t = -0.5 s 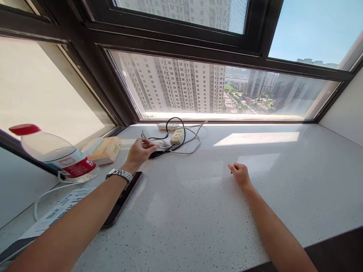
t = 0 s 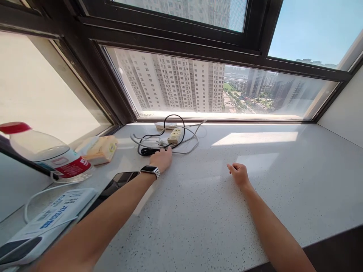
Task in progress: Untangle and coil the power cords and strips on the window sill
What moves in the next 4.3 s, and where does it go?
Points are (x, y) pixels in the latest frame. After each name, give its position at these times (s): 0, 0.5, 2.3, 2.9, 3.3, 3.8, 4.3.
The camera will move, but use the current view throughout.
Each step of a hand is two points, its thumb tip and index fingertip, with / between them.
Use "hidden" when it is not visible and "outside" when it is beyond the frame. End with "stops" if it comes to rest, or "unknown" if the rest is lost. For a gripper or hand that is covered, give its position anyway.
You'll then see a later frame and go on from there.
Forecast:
yellow power strip with black cord: (175, 136) (172, 134) (185, 135) (187, 132) stops
left hand: (168, 156)/(170, 149) (165, 148)/(167, 148) (183, 183)/(170, 187) (216, 189)/(203, 191) (179, 156)/(176, 153) (196, 171)/(199, 155) (184, 146)/(192, 138)

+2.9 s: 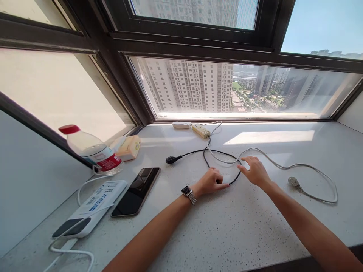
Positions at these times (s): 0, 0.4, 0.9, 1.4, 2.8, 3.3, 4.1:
white power strip with grey cord: (181, 125) (181, 125) (182, 125) (185, 123) (198, 140) (204, 143) (195, 140)
yellow power strip with black cord: (201, 131) (200, 130) (202, 131) (201, 133) (149, 143) (159, 143) (159, 143)
left hand: (228, 186)/(216, 187) (194, 154)/(190, 150) (209, 168)/(211, 153) (197, 144)/(205, 137) (174, 134)/(167, 131) (210, 148)/(209, 137) (183, 160)/(175, 174)
right hand: (239, 165)/(241, 159) (223, 162)/(223, 165) (228, 154)/(231, 164) (210, 187)/(219, 194) (322, 175)/(328, 184) (278, 175)/(273, 180) (298, 178)/(309, 186)

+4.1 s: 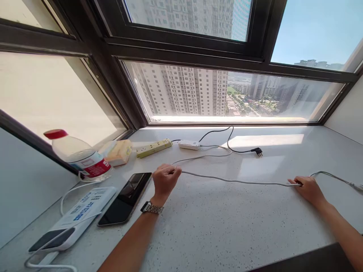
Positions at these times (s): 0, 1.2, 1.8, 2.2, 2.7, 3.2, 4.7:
left hand: (177, 166)/(168, 179) (223, 194)/(227, 205) (201, 163)/(204, 162) (146, 133)/(148, 137) (51, 140)/(77, 147) (42, 122)/(77, 143) (186, 136)/(190, 153)
right hand: (289, 181)/(300, 188) outside/(203, 250) (189, 233)/(183, 221) (222, 238)/(217, 236) (245, 164)/(252, 168) (264, 158)/(268, 162) (235, 188)/(237, 186)

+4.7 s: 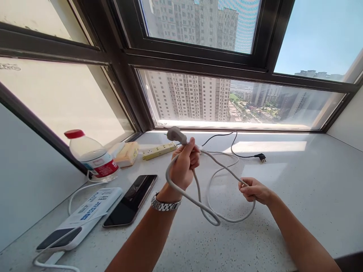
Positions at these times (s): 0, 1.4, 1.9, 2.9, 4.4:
white power strip with grey cord: (194, 150) (193, 149) (197, 155) (201, 159) (206, 164)
left hand: (197, 138)/(199, 155) (123, 138)/(128, 169) (189, 137)/(178, 157) (195, 141)/(187, 160) (188, 137)/(198, 154)
right hand: (240, 192)/(242, 190) (264, 164)/(266, 172) (257, 173)/(256, 183) (252, 151)/(249, 150) (228, 165)/(227, 171)

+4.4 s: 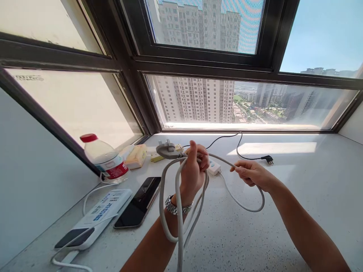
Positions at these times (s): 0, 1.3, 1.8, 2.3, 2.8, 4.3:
white power strip with grey cord: (212, 167) (278, 174) (273, 185) (267, 197) (259, 213) (269, 194)
left hand: (193, 140)/(204, 157) (124, 131)/(127, 157) (151, 132)/(157, 153) (219, 158)/(205, 172) (259, 207)/(250, 194) (185, 176)/(182, 169)
right hand: (234, 167)/(233, 173) (253, 160)/(263, 166) (251, 164)/(267, 174) (266, 227)/(293, 219) (251, 167)/(256, 188) (256, 148)/(260, 160)

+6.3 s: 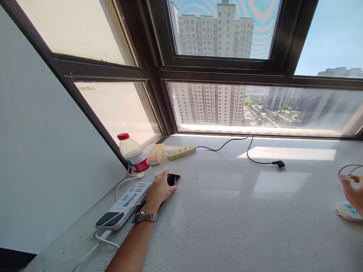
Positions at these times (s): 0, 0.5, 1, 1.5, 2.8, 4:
yellow power strip with black cord: (181, 153) (181, 153) (182, 153) (182, 153) (197, 159) (212, 162)
left hand: (173, 185)/(169, 170) (174, 185)/(170, 170) (205, 180)/(204, 168) (251, 166)/(252, 154) (90, 144)/(123, 144) (39, 167)/(97, 146)
right hand: (340, 173)/(343, 174) (274, 167)/(272, 161) (264, 172)/(271, 178) (243, 152)/(246, 167) (262, 155)/(274, 161) (267, 154)/(271, 158)

